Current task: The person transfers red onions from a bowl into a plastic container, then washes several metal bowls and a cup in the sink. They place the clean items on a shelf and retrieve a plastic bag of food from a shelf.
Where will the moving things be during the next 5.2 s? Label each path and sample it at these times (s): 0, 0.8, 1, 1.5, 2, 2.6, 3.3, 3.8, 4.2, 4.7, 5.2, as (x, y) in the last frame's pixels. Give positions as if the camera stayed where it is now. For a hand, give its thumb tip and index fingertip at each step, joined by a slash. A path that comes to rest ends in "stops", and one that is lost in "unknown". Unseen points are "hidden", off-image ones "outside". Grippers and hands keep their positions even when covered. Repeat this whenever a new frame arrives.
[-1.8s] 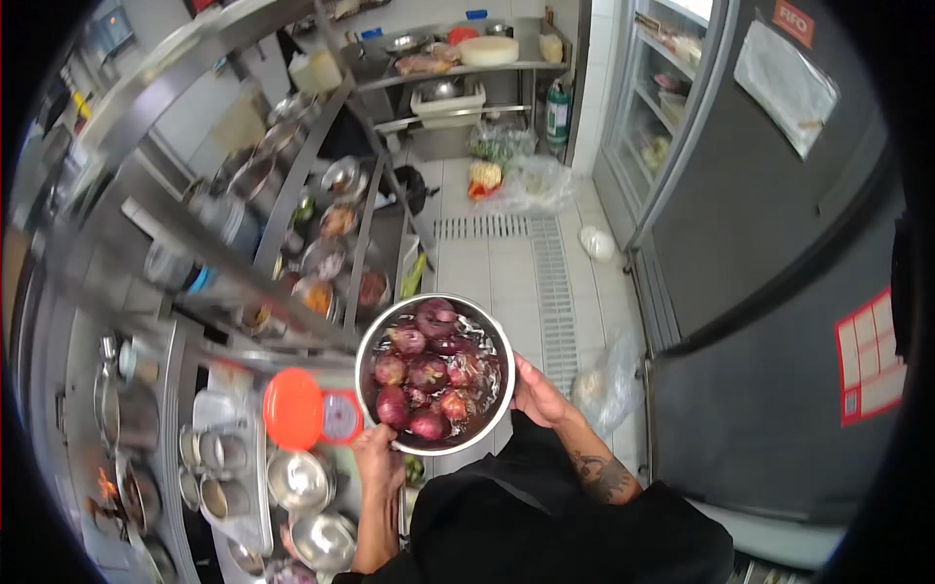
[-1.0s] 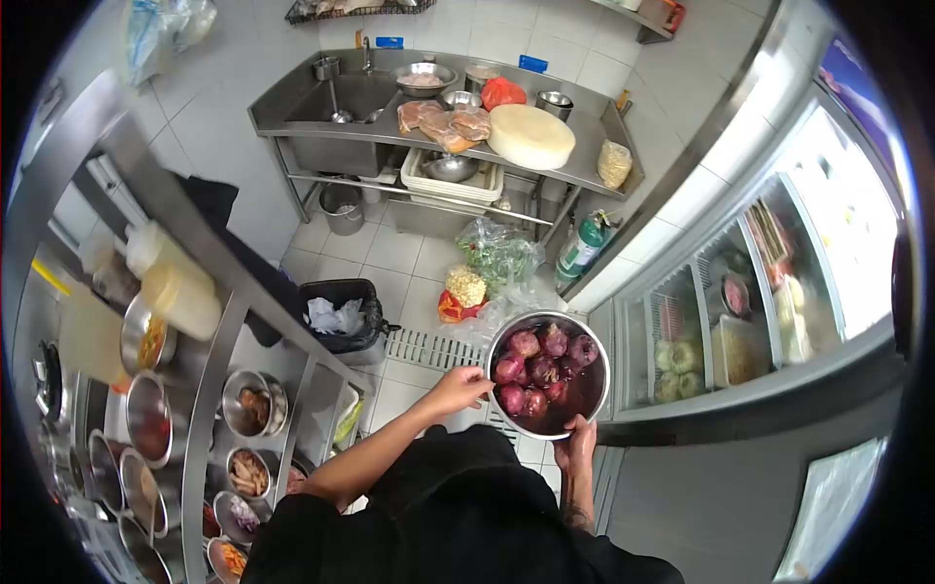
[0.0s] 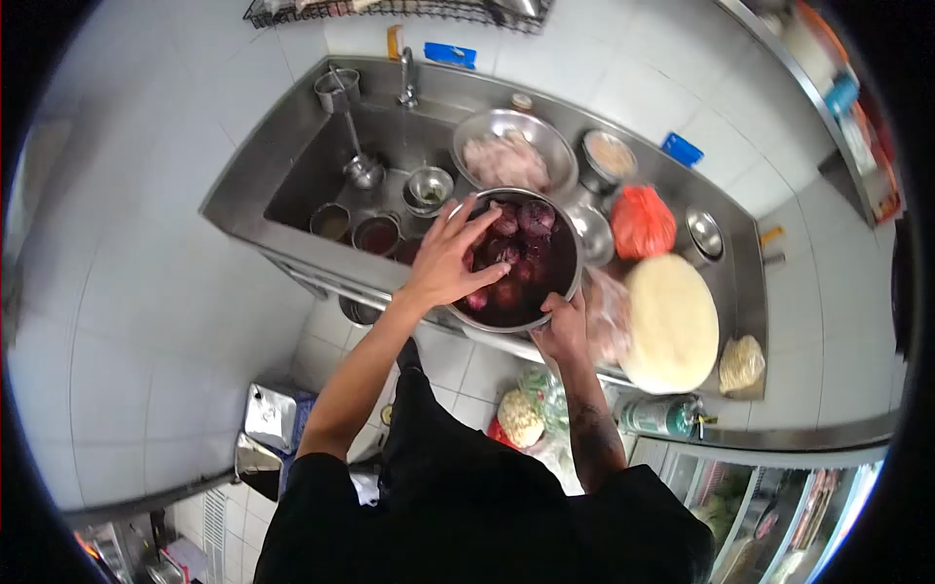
large steel mixing bowl: (511, 260) (376, 91) (374, 88) (357, 83) (370, 89) (449, 237) (463, 226) (540, 220) stops
red onions: (508, 254) (396, 112) hidden hidden hidden (449, 257) (452, 246) (526, 247) (523, 246) (527, 238) (531, 231)
left hand: (504, 271)/(499, 211) (414, 117)/(384, 92) (408, 113)/(384, 98) (403, 114)/(372, 98) (410, 129)/(385, 113) (458, 210)/(469, 193) (413, 217)/(418, 216) (495, 224)/(497, 225) (490, 185)/(493, 177) unknown
right hand: (542, 298)/(552, 260) (393, 115)/(400, 75) (387, 112)/(391, 74) (359, 112)/(356, 73) (367, 124)/(366, 79) (448, 295)/(479, 285) (502, 266)/(517, 264) (549, 213)/(566, 193) (542, 200)/(570, 191) unknown

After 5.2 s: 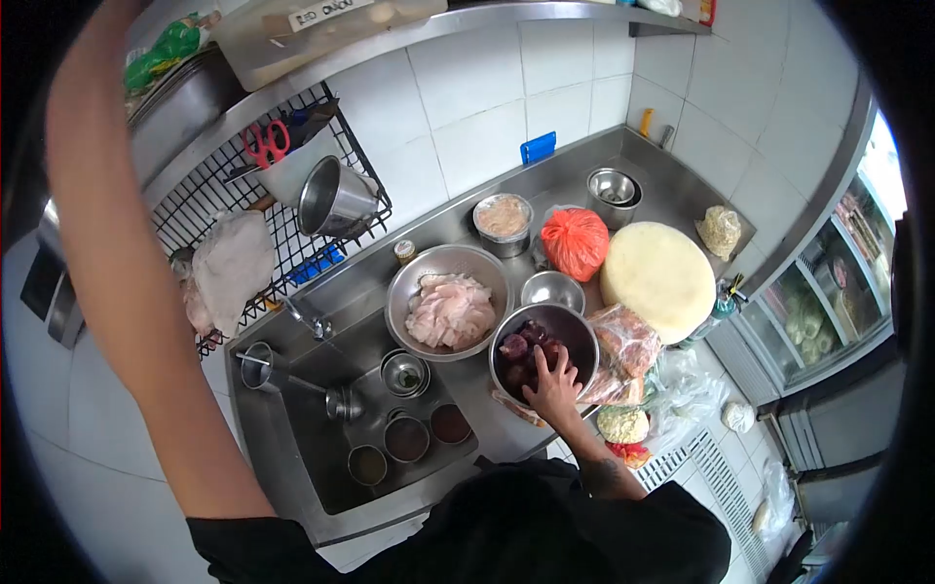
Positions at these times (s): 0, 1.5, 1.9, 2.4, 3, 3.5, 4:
red onions: (527, 355) hidden (496, 348) (540, 360) (552, 361) (568, 369) (545, 363)
translucent plastic container: hidden (528, 373) (573, 375) (662, 410) (654, 393) (642, 385) (666, 396)
right hand: (529, 397)/(536, 352) (598, 361)/(613, 310) (643, 421)/(636, 386) (689, 471)/(706, 442) (689, 453)/(699, 421) (683, 440)/(689, 415) (693, 464)/(702, 431)

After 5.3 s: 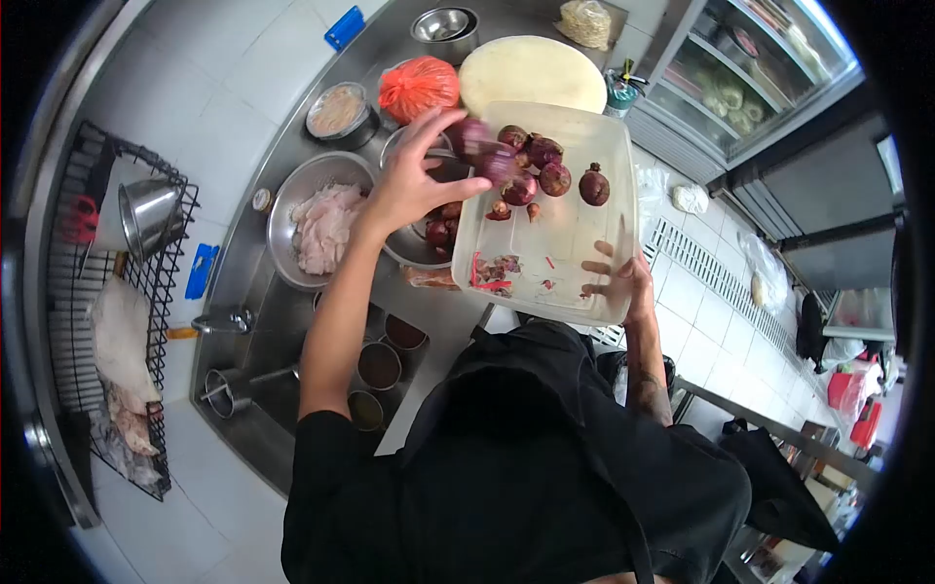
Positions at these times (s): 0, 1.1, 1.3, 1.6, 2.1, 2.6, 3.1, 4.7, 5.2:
large steel mixing bowl: (421, 238) (421, 238) (421, 238) (421, 238) (421, 238) (424, 233) (335, 382) (323, 326) (329, 385)
red onions: (489, 164) (551, 169) (542, 174) (563, 170) (509, 119) (506, 76) (464, 81) (496, 57) outside
translucent plastic container: (546, 212) (552, 209) (544, 206) (564, 191) (523, 136) (508, 84) (469, 92) (501, 67) outside
left hand: (471, 177)/(452, 120) (449, 163)/(438, 121) (504, 152)/(481, 109) (462, 237)/(461, 207) (439, 182)/(385, 143) (409, 287)/(411, 284) (338, 420)/(342, 424) (321, 366)/(324, 373) (330, 422)/(334, 425)
right hand: (624, 268)/(616, 229) (626, 267)/(623, 228) (621, 262)/(615, 224) (636, 250)/(627, 217) (603, 162)/(588, 134) (550, 82)/(544, 85) (484, 170)/(480, 176) (557, 80)/(551, 84) (714, 0)/(696, 4)

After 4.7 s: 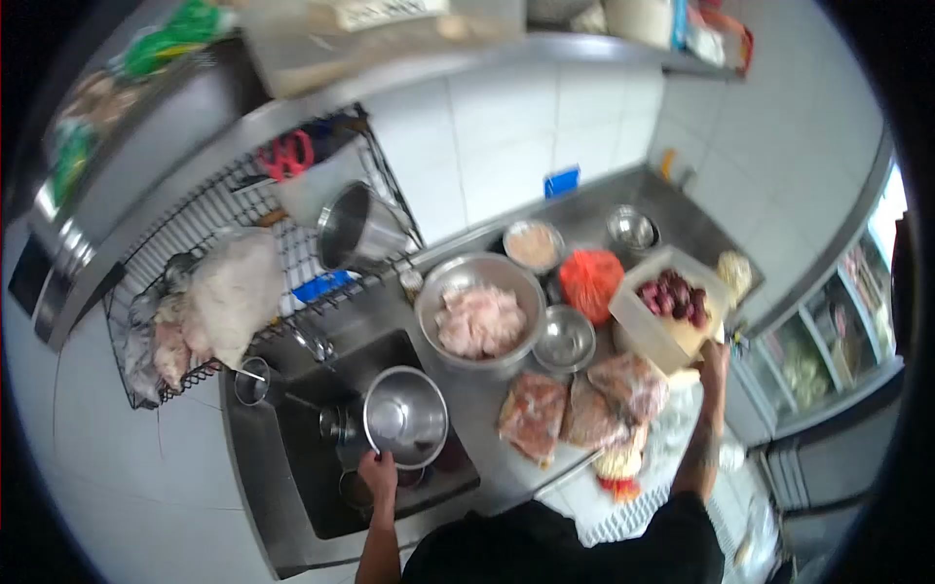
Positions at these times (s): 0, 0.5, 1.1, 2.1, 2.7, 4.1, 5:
large steel mixing bowl: (406, 418) (365, 465) (345, 477) hidden (342, 468) (372, 403) (650, 530)
red onions: (673, 298) (763, 220) hidden hidden hidden hidden hidden
translucent plastic container: (672, 308) (747, 267) outside hidden hidden hidden hidden
left hand: (385, 448)/(383, 454) (350, 489)/(352, 494) (334, 504)/(334, 507) unknown
right hand: (705, 342)/(698, 342) (837, 356)/(826, 353) unknown

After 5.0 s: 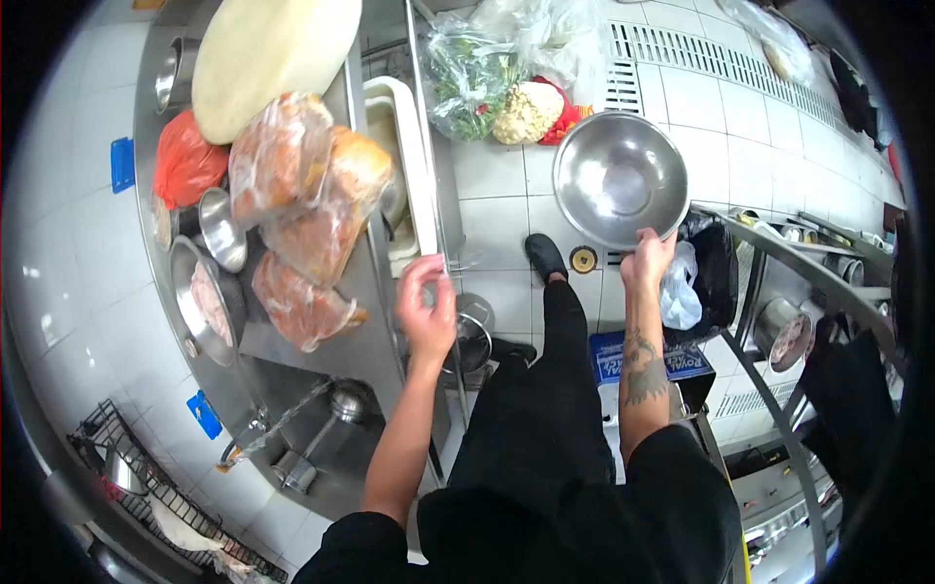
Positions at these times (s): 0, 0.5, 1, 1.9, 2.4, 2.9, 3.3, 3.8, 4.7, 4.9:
large steel mixing bowl: (621, 181) (555, 133) (524, 135) (489, 134) (414, 120) hidden hidden hidden hidden hidden
stack of steel colander and bowls: (392, 197) (375, 178) (379, 181) (385, 162) hidden hidden hidden hidden hidden hidden
small steel bowl: (322, 357) (322, 357) (322, 357) (322, 357) (322, 357) (322, 357) (322, 357) (322, 357) (335, 376) (337, 372)
left hand: (432, 274)/(428, 264) (371, 217)/(388, 202) (375, 232)/(391, 222) (372, 196)/(379, 190) (380, 251)/(390, 242) (366, 242)/(384, 234) (516, 256)/(522, 255) (339, 451)/(340, 446) (320, 419)/(312, 422) (319, 398)/(313, 396)
right hand: (642, 231)/(663, 208) (590, 172)/(605, 145) (568, 162)/(574, 133) (536, 154)/(543, 123) (460, 137)/(454, 93) (439, 173)/(441, 156) (530, 260)/(528, 249) (321, 415)/(317, 410) (311, 408)/(308, 406) (308, 439)/(302, 435)

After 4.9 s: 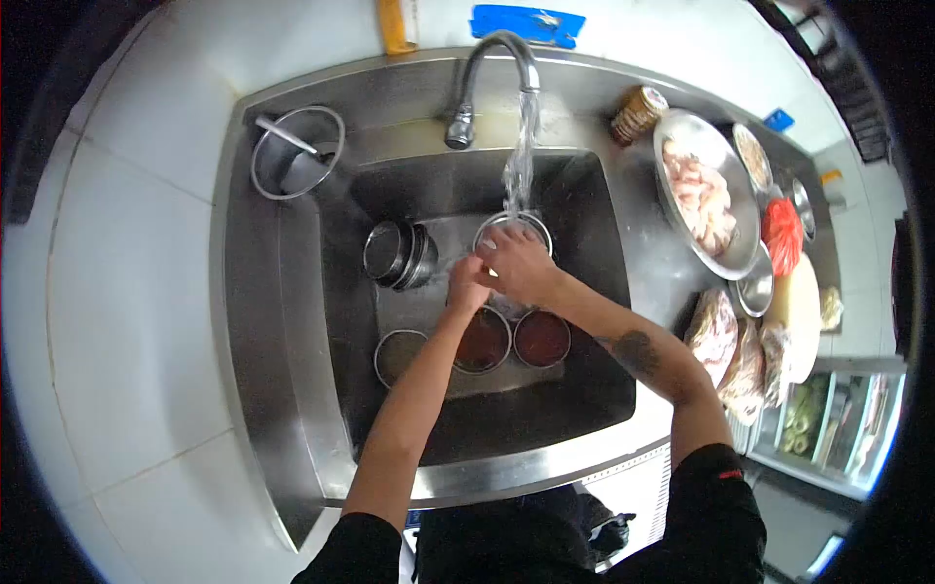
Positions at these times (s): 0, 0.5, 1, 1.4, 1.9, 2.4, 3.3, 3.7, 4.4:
small steel bowl: (497, 270) (477, 269) (458, 268) (489, 243) (504, 251) (508, 245) (511, 262) (513, 239) (677, 303)
green scouring sponge: hidden hidden (283, 147) (515, 206) (518, 240) hidden hidden (552, 338) (557, 393)
left hand: (496, 263)/(491, 245) (506, 255)/(504, 243) (436, 281)/(444, 264) (453, 233)/(462, 222) (476, 226)/(491, 228) (489, 262)/(482, 256) (497, 270)/(494, 267) (498, 222)/(503, 211) (635, 283)/(629, 279)
right hand: (481, 270)/(479, 251) (289, 175)/(290, 170) (285, 134)/(296, 103) (515, 206)/(502, 194) (509, 261)/(499, 245) (520, 267)/(539, 247) (553, 237)/(528, 243) (568, 317)/(552, 315) (546, 370)/(541, 359)

